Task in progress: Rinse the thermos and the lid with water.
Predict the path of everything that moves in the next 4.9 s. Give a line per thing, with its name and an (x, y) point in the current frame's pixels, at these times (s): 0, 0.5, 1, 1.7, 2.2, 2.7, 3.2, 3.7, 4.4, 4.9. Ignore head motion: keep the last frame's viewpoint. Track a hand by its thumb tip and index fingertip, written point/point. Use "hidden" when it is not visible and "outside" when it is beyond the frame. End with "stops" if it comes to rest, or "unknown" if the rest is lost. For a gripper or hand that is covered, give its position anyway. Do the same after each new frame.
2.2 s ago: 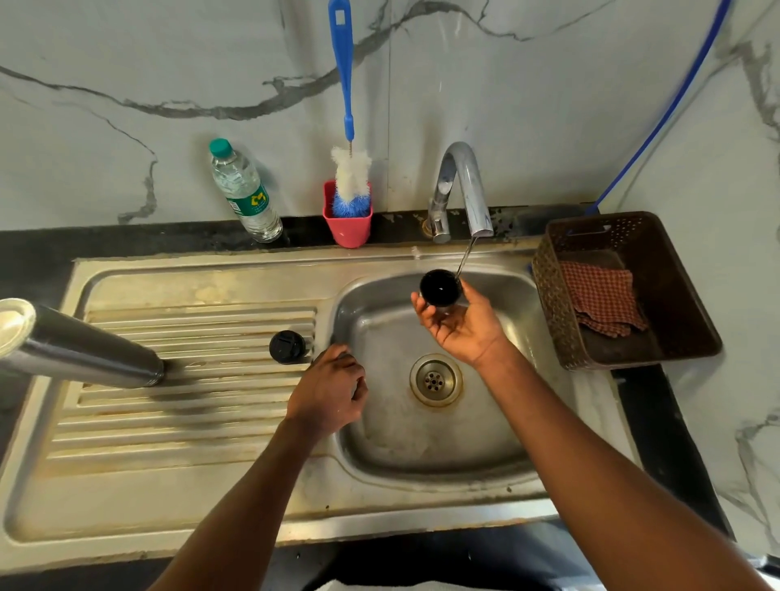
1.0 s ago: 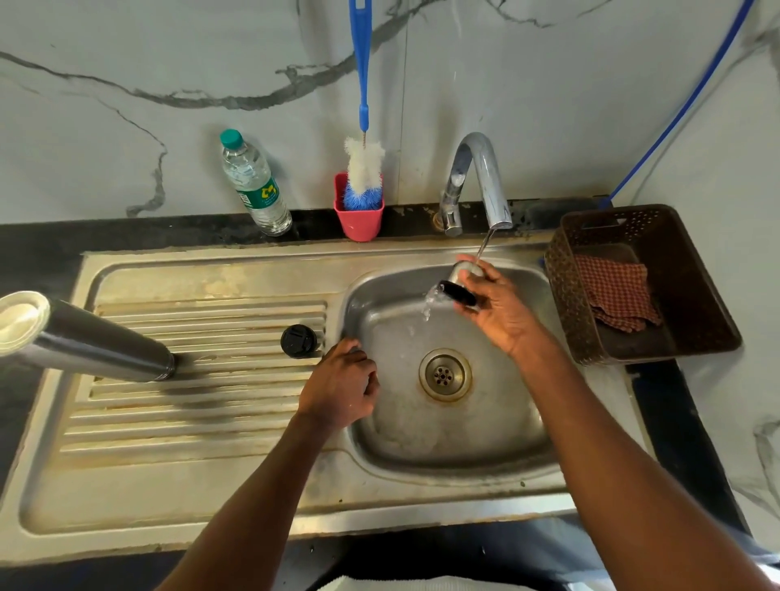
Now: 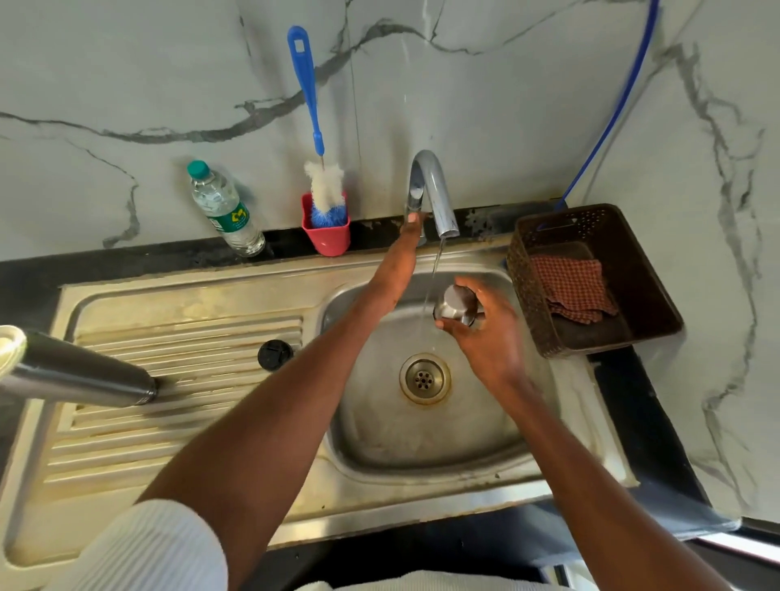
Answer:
steel thermos cup lid: (457, 305) (428, 309) (360, 350) (179, 386) (187, 381) stops
black thermos stopper: (274, 355) (274, 355) (274, 355) (274, 355) (272, 356) (385, 331) (435, 300) (425, 295) (429, 301) (418, 296)
left hand: (416, 215)/(430, 216) (355, 334)/(359, 327) (237, 416)/(244, 405) (158, 446)/(167, 427) (190, 447)/(198, 433) (307, 361)/(320, 349) (425, 230)/(422, 216) (411, 228)/(404, 248) (410, 230)/(408, 245) (355, 285)/(354, 277)
right hand: (436, 324)/(454, 282) (415, 328)/(434, 283) (341, 373)/(354, 340) (162, 398)/(165, 366) (257, 377)/(256, 337) (365, 322)/(378, 320) (422, 304)/(431, 287) (415, 306)/(424, 282) (423, 303)/(424, 284) (426, 280)/(414, 286)

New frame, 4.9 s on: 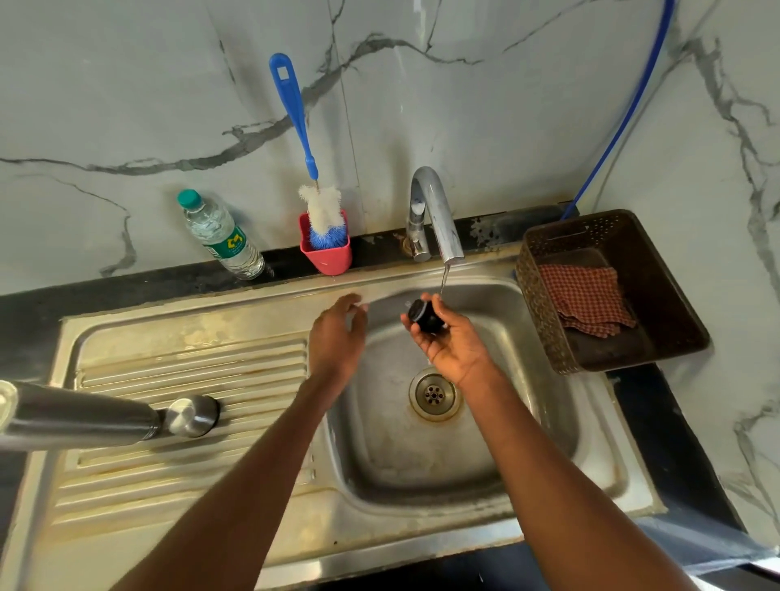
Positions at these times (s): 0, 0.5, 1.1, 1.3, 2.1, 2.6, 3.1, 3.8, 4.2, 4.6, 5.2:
black thermos stopper: (425, 316) (428, 304) (427, 311) (440, 318) (427, 310) (434, 315) (435, 303) (453, 309) (457, 320) (432, 337) (412, 341)
left hand: (360, 308)/(358, 299) (352, 372)/(355, 360) (357, 375)/(356, 368) (357, 374)/(356, 369) (357, 372)/(353, 376) (358, 377)/(354, 379) (356, 372)/(350, 379) (363, 340)/(364, 337) (418, 236)/(424, 229) (366, 328)/(365, 315) (315, 401)/(319, 392)
right hand: (434, 301)/(421, 305) (440, 289)/(419, 301) (421, 306)/(428, 298) (424, 333)/(433, 299) (417, 315)/(435, 299) (431, 320)/(427, 292) (444, 287)/(423, 296) (436, 328)/(456, 287) (442, 335)/(462, 298) (418, 350)/(431, 314) (396, 369)/(411, 337)

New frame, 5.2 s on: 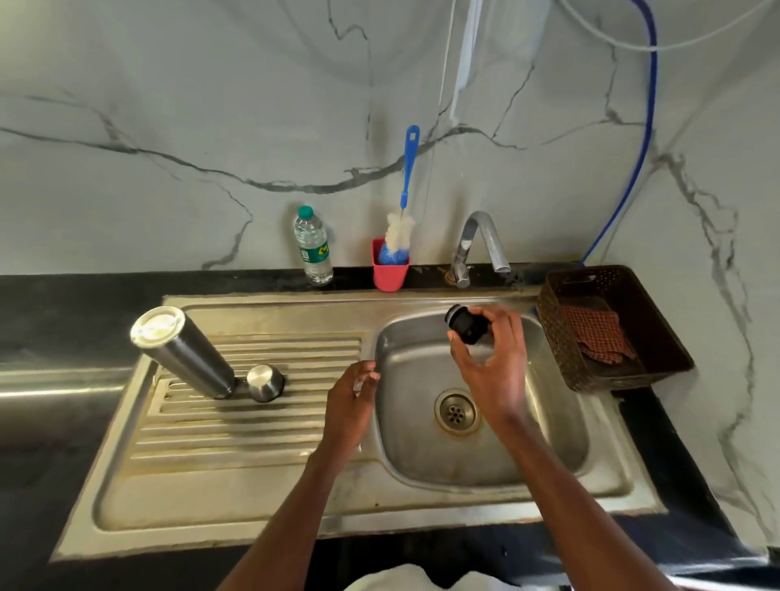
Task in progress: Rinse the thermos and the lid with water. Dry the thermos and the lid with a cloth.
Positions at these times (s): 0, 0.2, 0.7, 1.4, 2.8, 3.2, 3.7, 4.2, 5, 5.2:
black thermos stopper: (467, 323) (448, 337) (435, 368) (440, 348) (299, 379) stops
red checkered cloth: (597, 334) (597, 334) (597, 334) (597, 334) (597, 334) (597, 334) (597, 334) (597, 334) (589, 310) (643, 287)
left hand: (375, 375)/(378, 368) (366, 384)/(369, 374) (355, 392)/(359, 385) (362, 389)/(364, 378) (225, 442)/(231, 433) (229, 440)/(235, 431) (399, 376)/(399, 378) (580, 340)/(584, 320) (597, 341)/(578, 305) (572, 309)/(557, 291)
right hand: (453, 342)/(468, 317) (439, 350)/(446, 324) (424, 379)/(434, 346) (427, 371)/(438, 337) (291, 400)/(296, 370) (304, 399)/(318, 356) (457, 362)/(452, 358) (608, 329)/(608, 329) (602, 300)/(608, 303) (630, 291)/(648, 287)

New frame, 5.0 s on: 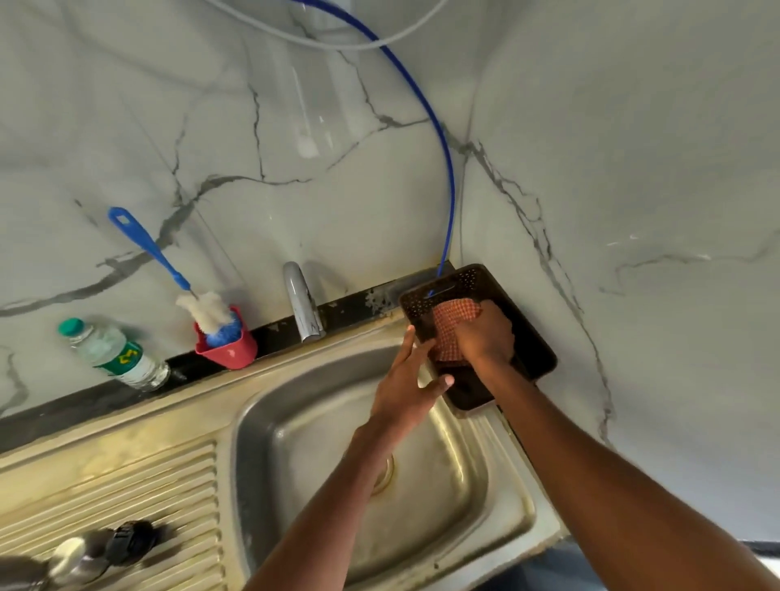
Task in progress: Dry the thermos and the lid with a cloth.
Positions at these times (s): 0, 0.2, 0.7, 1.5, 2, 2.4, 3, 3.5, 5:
steel thermos body: (19, 574) (19, 574) (19, 574) (19, 574) (19, 574) (19, 574) outside outside (246, 456)
red checkered cloth: (452, 327) (481, 301) (293, 458) (178, 538) (154, 569) (113, 574) outside (151, 530) (163, 439)
left hand: (453, 374)/(431, 333) (410, 353)/(396, 333) (232, 416)/(285, 427) (120, 497)/(138, 509) (31, 529)/(64, 532) outside outside outside (188, 425)/(228, 405)
right hand: (459, 314)/(468, 314) (468, 311)/(484, 301) (292, 401)/(302, 405) (175, 574)/(189, 511) (117, 582)/(140, 539) (105, 589)/(102, 556) outside/(53, 571) (144, 520)/(149, 491) (153, 478)/(143, 415)

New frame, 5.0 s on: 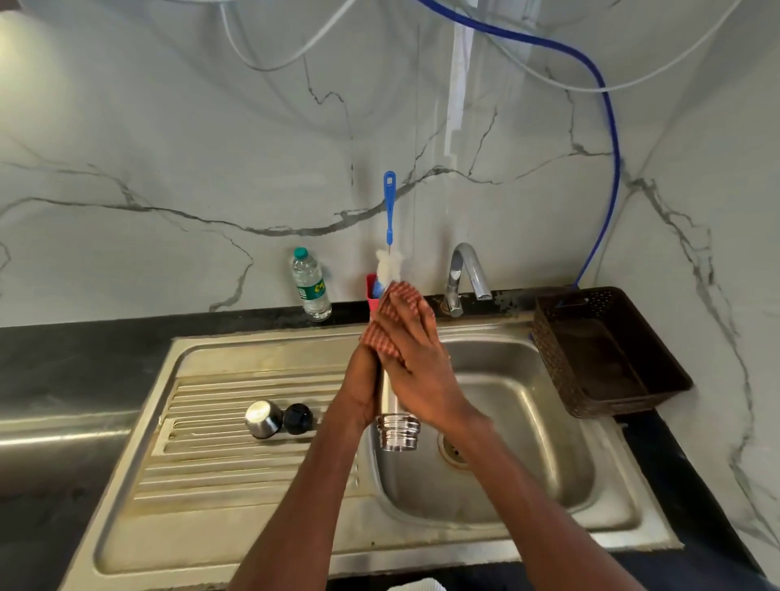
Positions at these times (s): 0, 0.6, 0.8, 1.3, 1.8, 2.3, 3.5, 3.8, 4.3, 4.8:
steel thermos body: (395, 380) (396, 380) (404, 362) (388, 356) (382, 348) (404, 350) (424, 358) (418, 352) (414, 350) (387, 331)
red checkered cloth: (388, 327) (402, 316) (412, 279) (383, 320) (386, 330) (402, 267) (448, 326) (447, 354) (397, 423) (417, 428)
left hand: (387, 331)/(414, 327) (394, 327)/(422, 327) (395, 309)/(423, 310) (372, 316)/(402, 317) (374, 298)/(400, 304) (387, 296)/(417, 296) (411, 291)/(428, 288) (432, 291)/(424, 283) (419, 291)/(431, 305) (386, 283)/(371, 295)
right hand: (383, 347)/(377, 307) (386, 339)/(384, 299) (400, 303)/(403, 268) (364, 350)/(361, 308) (374, 358)/(383, 314) (406, 281)/(417, 247) (446, 287)/(434, 279) (450, 308)/(416, 310) (430, 343)/(395, 360) (396, 366)/(407, 371)

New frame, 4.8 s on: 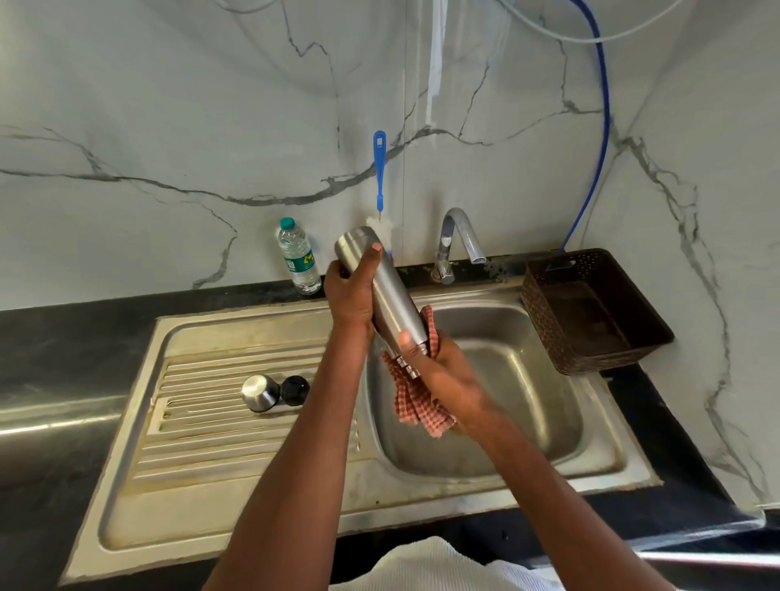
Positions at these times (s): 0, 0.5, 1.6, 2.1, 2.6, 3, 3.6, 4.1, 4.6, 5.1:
steel thermos body: (384, 299) (383, 296) (392, 289) (398, 290) (391, 293) (365, 301) (395, 335) (407, 329) (399, 318) (412, 324)
red checkered cloth: (419, 390) (429, 360) (440, 374) (447, 369) (444, 392) (468, 368) (382, 254) (409, 232) (421, 294) (444, 284)
left hand: (381, 249)/(366, 263) (378, 246)/(348, 263) (404, 259)/(400, 268) (405, 251)/(403, 265) (392, 260)/(390, 269) (325, 258)/(359, 267) (375, 276)/(407, 276) (391, 261)/(415, 259) (390, 261)/(387, 258) (410, 253)/(409, 240)
right hand: (398, 330)/(406, 337) (398, 372)/(430, 332) (416, 373)/(432, 333) (425, 372)/(442, 332) (413, 383)/(418, 336) (452, 334)/(454, 334) (375, 281)/(378, 243) (405, 250)/(418, 216) (419, 296)/(408, 279) (451, 235)/(410, 251)

